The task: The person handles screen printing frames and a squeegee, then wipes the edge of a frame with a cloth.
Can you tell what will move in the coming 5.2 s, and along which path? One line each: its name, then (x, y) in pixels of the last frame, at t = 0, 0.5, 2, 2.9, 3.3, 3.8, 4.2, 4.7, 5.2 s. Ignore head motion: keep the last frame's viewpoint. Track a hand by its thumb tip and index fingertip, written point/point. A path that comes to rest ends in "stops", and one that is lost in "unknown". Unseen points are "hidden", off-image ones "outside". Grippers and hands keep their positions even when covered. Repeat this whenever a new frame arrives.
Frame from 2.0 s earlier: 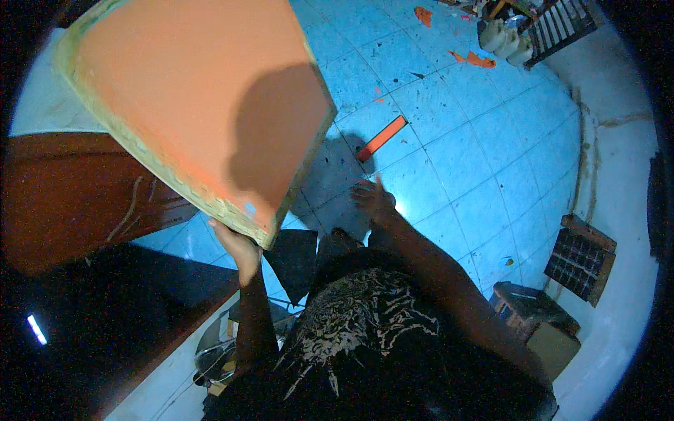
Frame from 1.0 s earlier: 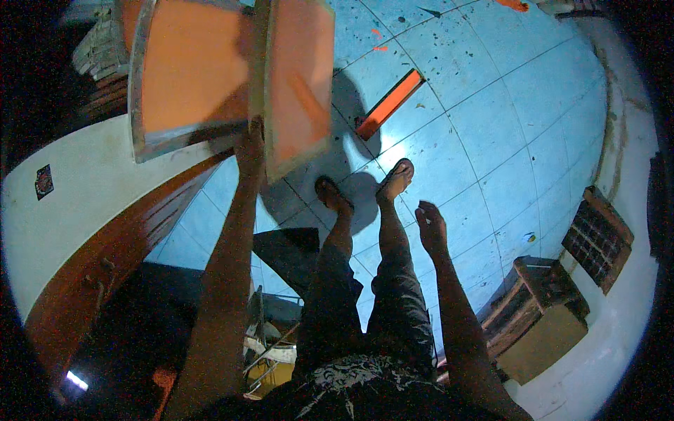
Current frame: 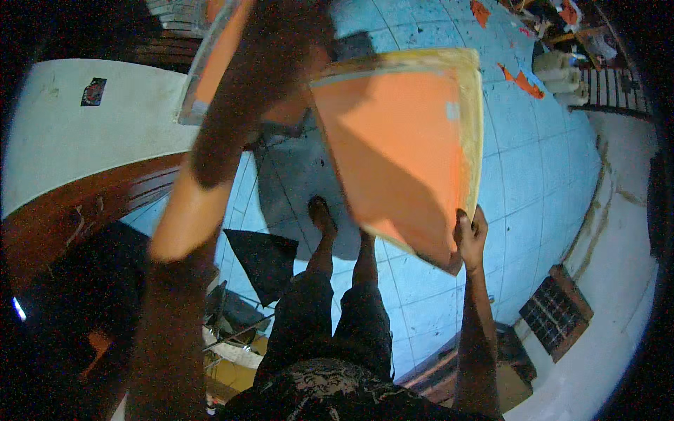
orange screen with yellow taped frame: (400, 153) (352, 134) (337, 154) (334, 160) (330, 152) (325, 151) (323, 148) (320, 148) (318, 145)
orange scoop coater (squeegee): hidden hidden (398, 158) (403, 167) (406, 164) (407, 162) (405, 172) (415, 184) (425, 190)
left hand: (392, 94)/(381, 55) (235, 183)/(259, 177) (293, 171)/(285, 188) (300, 155)/(289, 174) (292, 150)/(288, 163) (293, 145)/(286, 157) (294, 144)/(283, 150) (291, 140)/(282, 153) (291, 139)/(279, 143)
right hand: (460, 214)/(460, 212) (456, 192)/(434, 181) (398, 163)/(395, 167) (407, 169)/(406, 173) (415, 166)/(414, 170) (419, 165)/(421, 163) (416, 168)/(412, 166) (427, 177)/(423, 175) (433, 178)/(433, 178)

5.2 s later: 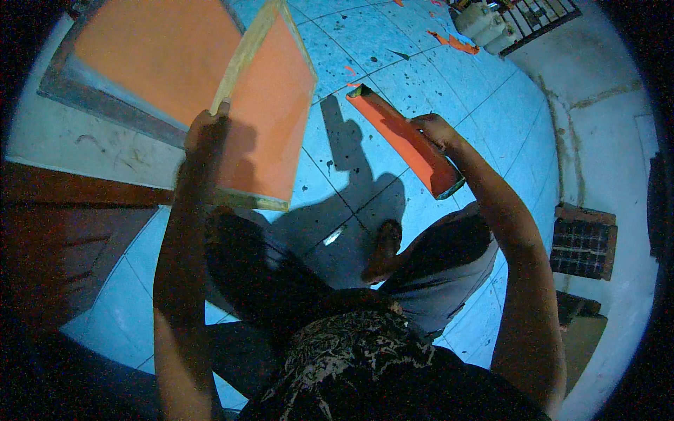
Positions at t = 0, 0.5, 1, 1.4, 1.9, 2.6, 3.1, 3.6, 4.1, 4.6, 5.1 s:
orange scoop coater (squeegee): (405, 142) (418, 151) (416, 158) (416, 161) (411, 168) (382, 149) (383, 160) (381, 160) (383, 164) (386, 165) (379, 165)
left hand: (230, 104)/(220, 125) (223, 104)/(220, 128) (225, 103)/(219, 127) (226, 103)/(217, 125) (221, 100)/(214, 127) (221, 99)/(209, 125) (220, 100)/(212, 127) (220, 100)/(211, 126) (220, 98)/(210, 127) (221, 97)/(208, 123) (221, 101)/(203, 123)
right hand: (408, 123)/(407, 128) (419, 138)/(420, 142) (415, 140)/(418, 148) (416, 146)/(420, 152) (409, 155)/(411, 160) (392, 141)/(388, 143) (389, 145)/(388, 148) (386, 145)/(384, 149) (386, 148)/(385, 151) (388, 149)/(387, 152) (378, 152)/(381, 154)

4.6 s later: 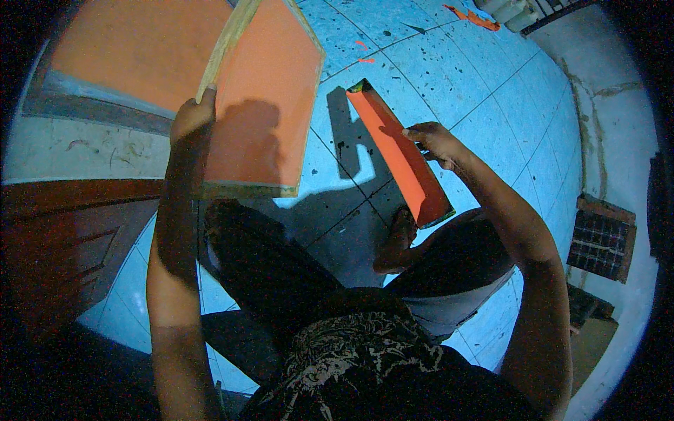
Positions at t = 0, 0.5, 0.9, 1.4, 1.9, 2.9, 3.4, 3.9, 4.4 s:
orange screen with yellow taped frame: (261, 100) (260, 98) (249, 101) (213, 99) (186, 155) (170, 167) (141, 175) stops
orange scoop coater (squeegee): (401, 153) (393, 152) (361, 138) (360, 143) (361, 153) (369, 156) (378, 145) stops
orange screen with gray metal frame: (134, 49) (134, 49) (134, 49) (134, 49) (134, 49) (134, 49) (134, 49) (151, 7) outside
left hand: (212, 82)/(202, 111) (213, 87)/(197, 112) (196, 98)/(193, 127) (164, 110)/(162, 135) (133, 183)/(137, 192) (104, 200)/(100, 206) unknown
right hand: (403, 132)/(403, 136) (393, 136)/(396, 137) (364, 132)/(367, 138) (367, 140)/(369, 146) (374, 158)/(374, 160) (378, 160)/(377, 161) (434, 28)/(429, 28) (565, 356)/(559, 351) (560, 395)/(547, 394)

